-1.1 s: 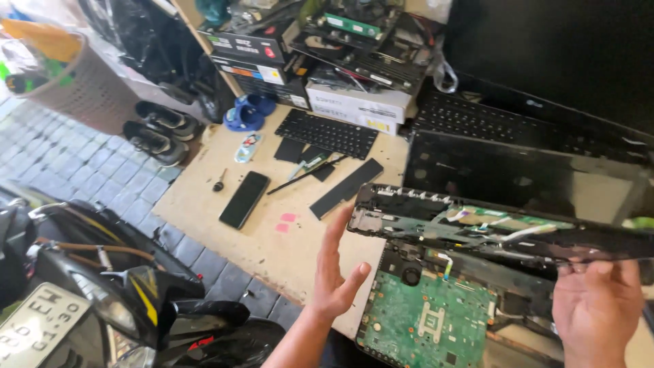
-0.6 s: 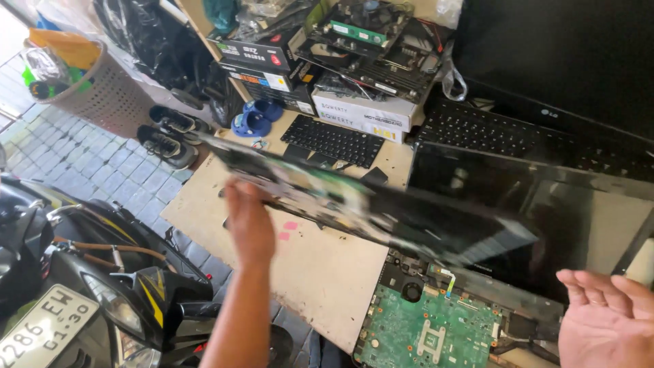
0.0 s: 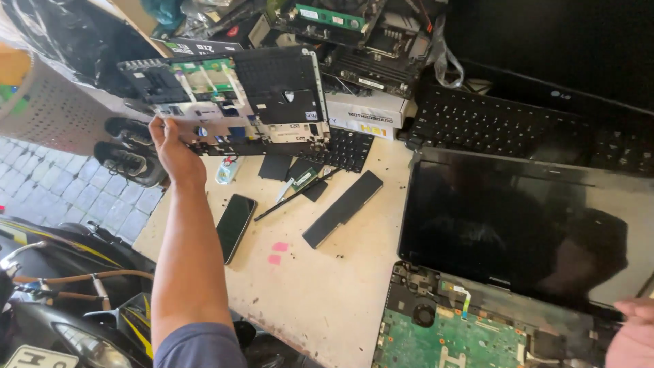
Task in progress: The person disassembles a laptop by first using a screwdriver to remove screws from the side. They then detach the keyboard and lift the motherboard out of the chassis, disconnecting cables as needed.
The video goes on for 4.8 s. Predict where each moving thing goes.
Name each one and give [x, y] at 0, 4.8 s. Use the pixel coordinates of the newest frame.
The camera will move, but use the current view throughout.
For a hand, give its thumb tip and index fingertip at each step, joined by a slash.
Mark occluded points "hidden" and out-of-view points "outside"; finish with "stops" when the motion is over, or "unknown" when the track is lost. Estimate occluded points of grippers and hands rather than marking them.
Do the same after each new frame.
left hand: [169, 120]/[169, 121] [174, 86]/[174, 84]

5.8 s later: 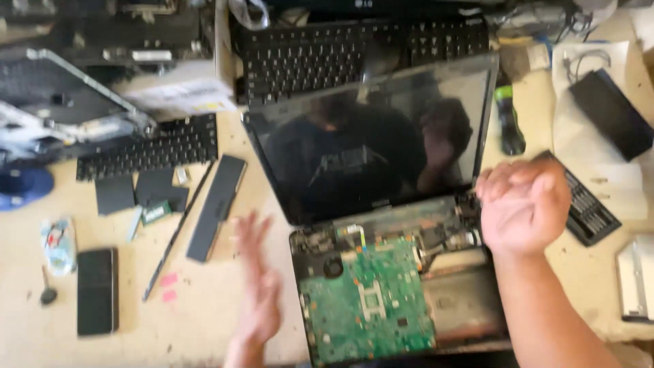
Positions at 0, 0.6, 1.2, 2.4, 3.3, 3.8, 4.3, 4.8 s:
left hand: [264, 275]/[246, 221] [315, 279]/[307, 231] [311, 277]/[308, 232] [285, 222]/[275, 195] stops
right hand: [545, 178]/[517, 183] [497, 260]/[494, 246] [484, 254]/[490, 235] [477, 249]/[479, 236] [369, 256]/[363, 258] [369, 253]/[366, 251] [375, 260]/[373, 252] [371, 253]/[364, 255]

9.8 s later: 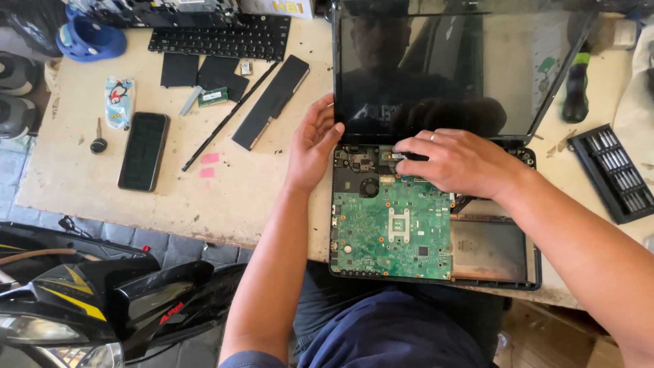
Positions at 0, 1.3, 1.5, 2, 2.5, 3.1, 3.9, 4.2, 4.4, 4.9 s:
right hand: [416, 164]/[404, 170] [417, 193]/[415, 179] [422, 184]/[415, 179] [429, 181]/[416, 177] [413, 181]/[412, 175] [411, 179]/[413, 174] [441, 190]/[435, 179] stops

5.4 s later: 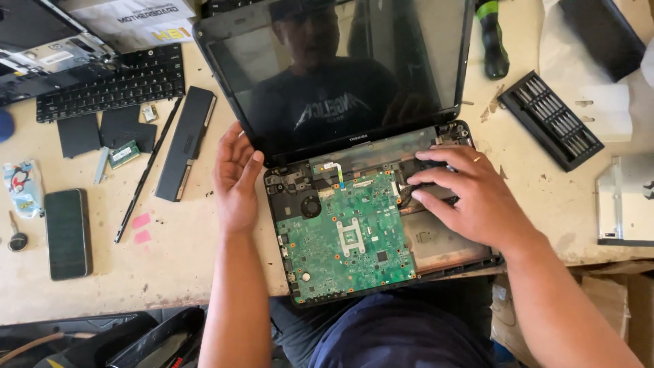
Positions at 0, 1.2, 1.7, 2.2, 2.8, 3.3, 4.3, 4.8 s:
left hand: [258, 152]/[241, 122] [261, 153]/[238, 125] [283, 151]/[241, 122] [284, 150]/[243, 120] [283, 150]/[236, 121] [280, 151]/[238, 121] [238, 159]/[239, 125] [220, 166]/[239, 125]
right hand: [416, 195]/[412, 182] [407, 190]/[408, 189] [407, 189]/[409, 188] [410, 190]/[413, 192] [412, 190]/[418, 185] [422, 186]/[424, 185] [413, 260]/[405, 227] [411, 262]/[406, 231]

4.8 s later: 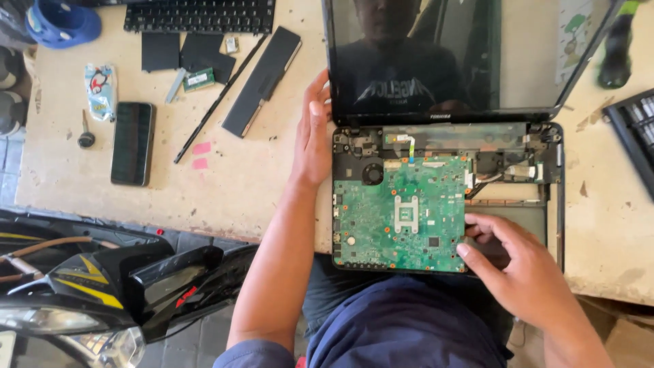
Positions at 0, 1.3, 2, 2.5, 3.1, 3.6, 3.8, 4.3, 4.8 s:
left hand: [313, 105]/[329, 72] [298, 106]/[331, 71] [304, 106]/[327, 72] [357, 122]/[340, 102] [369, 129]/[360, 120] [367, 129]/[359, 120] [372, 132]/[357, 122] [367, 128]/[359, 123] [311, 120]/[351, 113]
right hand: [463, 252]/[463, 221] [472, 245]/[468, 219] [482, 251]/[469, 211] [480, 233]/[477, 219] [399, 180]/[394, 151] [391, 165]/[395, 156] [395, 156]/[400, 153] [394, 166]/[397, 150] [397, 166]/[397, 152]

